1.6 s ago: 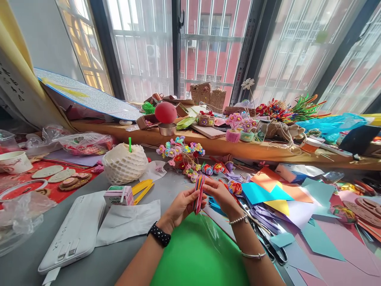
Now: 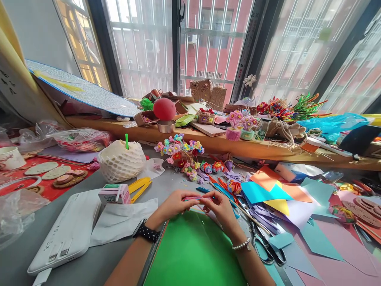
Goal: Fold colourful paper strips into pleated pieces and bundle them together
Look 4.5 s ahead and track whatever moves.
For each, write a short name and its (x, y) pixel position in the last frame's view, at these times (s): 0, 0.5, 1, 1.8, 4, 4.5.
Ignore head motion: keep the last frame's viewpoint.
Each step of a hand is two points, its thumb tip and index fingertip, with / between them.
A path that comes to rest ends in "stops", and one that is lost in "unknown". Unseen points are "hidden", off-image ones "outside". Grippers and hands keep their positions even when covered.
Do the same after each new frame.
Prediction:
multicoloured bundle of folded paper strips: (194, 199) (192, 198) (195, 193) (194, 197) (164, 178) (168, 180)
yellow folded paper strip: (141, 190) (141, 190) (141, 190) (141, 190) (141, 190) (154, 190)
left hand: (199, 201)/(203, 199) (197, 199)/(198, 197) (194, 183)/(199, 187) (195, 184)/(205, 190) (169, 181)/(163, 183) (147, 190)/(149, 192)

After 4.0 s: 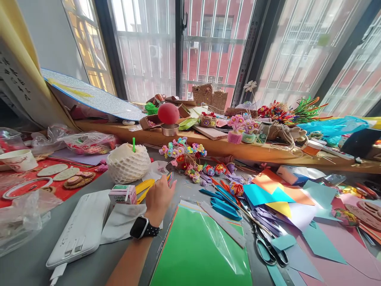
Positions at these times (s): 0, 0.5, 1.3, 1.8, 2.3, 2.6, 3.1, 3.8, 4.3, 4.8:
multicoloured bundle of folded paper strips: (169, 179) (172, 181) (179, 184) (179, 185) (181, 188) (177, 185) (177, 184) (178, 185) (178, 184) (184, 186)
yellow folded paper strip: (143, 195) (158, 193) (190, 191) (188, 189) (192, 190) (190, 181) (185, 184) (186, 184) (185, 183) (189, 188)
orange folded paper strip: (226, 194) (226, 194) (226, 194) hidden hidden hidden hidden hidden (214, 174) (196, 189)
left hand: (173, 182)/(168, 184) (152, 191)/(155, 192) (194, 188)/(188, 189) (193, 187)/(188, 192) (195, 188)/(192, 192) (188, 179)/(184, 190) (188, 182)/(183, 187) (189, 183)/(183, 188) (190, 181)/(187, 185) (195, 186)/(191, 188)

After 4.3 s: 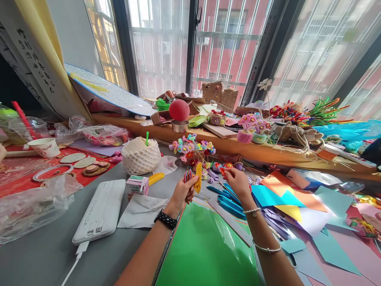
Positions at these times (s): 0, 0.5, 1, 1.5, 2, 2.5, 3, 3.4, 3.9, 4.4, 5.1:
multicoloured bundle of folded paper strips: (188, 179) (194, 181) (195, 183) (194, 181) (190, 180) (188, 180) (192, 181) (191, 181) (191, 182) (192, 182) (195, 184)
orange folded paper strip: (223, 172) (206, 184) (206, 183) (204, 183) (201, 182) (198, 183) (201, 188) (200, 186) hidden hidden hidden
blue folded paper strip: (215, 190) (215, 190) (215, 190) (215, 190) (215, 190) (217, 173) (204, 177) (203, 182) (205, 180) (203, 182) (204, 185)
left hand: (200, 177)/(196, 181) (205, 182)/(200, 184) (206, 184)/(202, 188) (203, 182)/(199, 188) (199, 180)/(197, 184) (197, 180)/(195, 186) (201, 181)/(199, 186) (200, 181)/(198, 185) (204, 180)/(202, 183) (205, 181)/(203, 182) (208, 185)/(208, 188)
right hand: (225, 171)/(223, 172) (207, 175)/(206, 176) (209, 174)/(208, 175) (206, 176)/(205, 178) (225, 183)/(224, 184) (220, 183)/(221, 184) (203, 183)/(205, 185) (204, 181)/(206, 181) (206, 181)/(207, 183) (203, 183)/(207, 183) (207, 181)/(205, 182)

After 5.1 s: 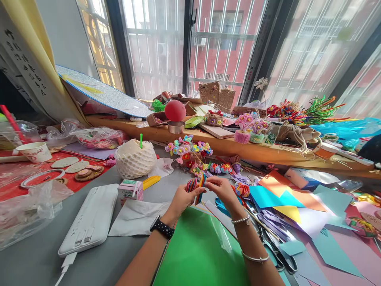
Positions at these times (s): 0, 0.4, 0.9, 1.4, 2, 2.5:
multicoloured bundle of folded paper strips: (191, 187) (178, 180) (181, 182) stops
blue folded paper strip: (201, 188) (189, 180) (193, 182) stops
pink folded paper strip: hidden hidden hidden hidden (234, 167) (209, 210)
left hand: (204, 188)/(205, 191) (192, 177)/(195, 180) (192, 177)/(197, 182) (193, 177)/(196, 180) (195, 177)/(199, 184) (194, 178)/(198, 184)
right hand: (204, 183)/(202, 185) (234, 168)/(231, 168) (236, 169)/(234, 169) (233, 167)/(234, 168) (237, 168)/(234, 168) (210, 204)/(210, 200)

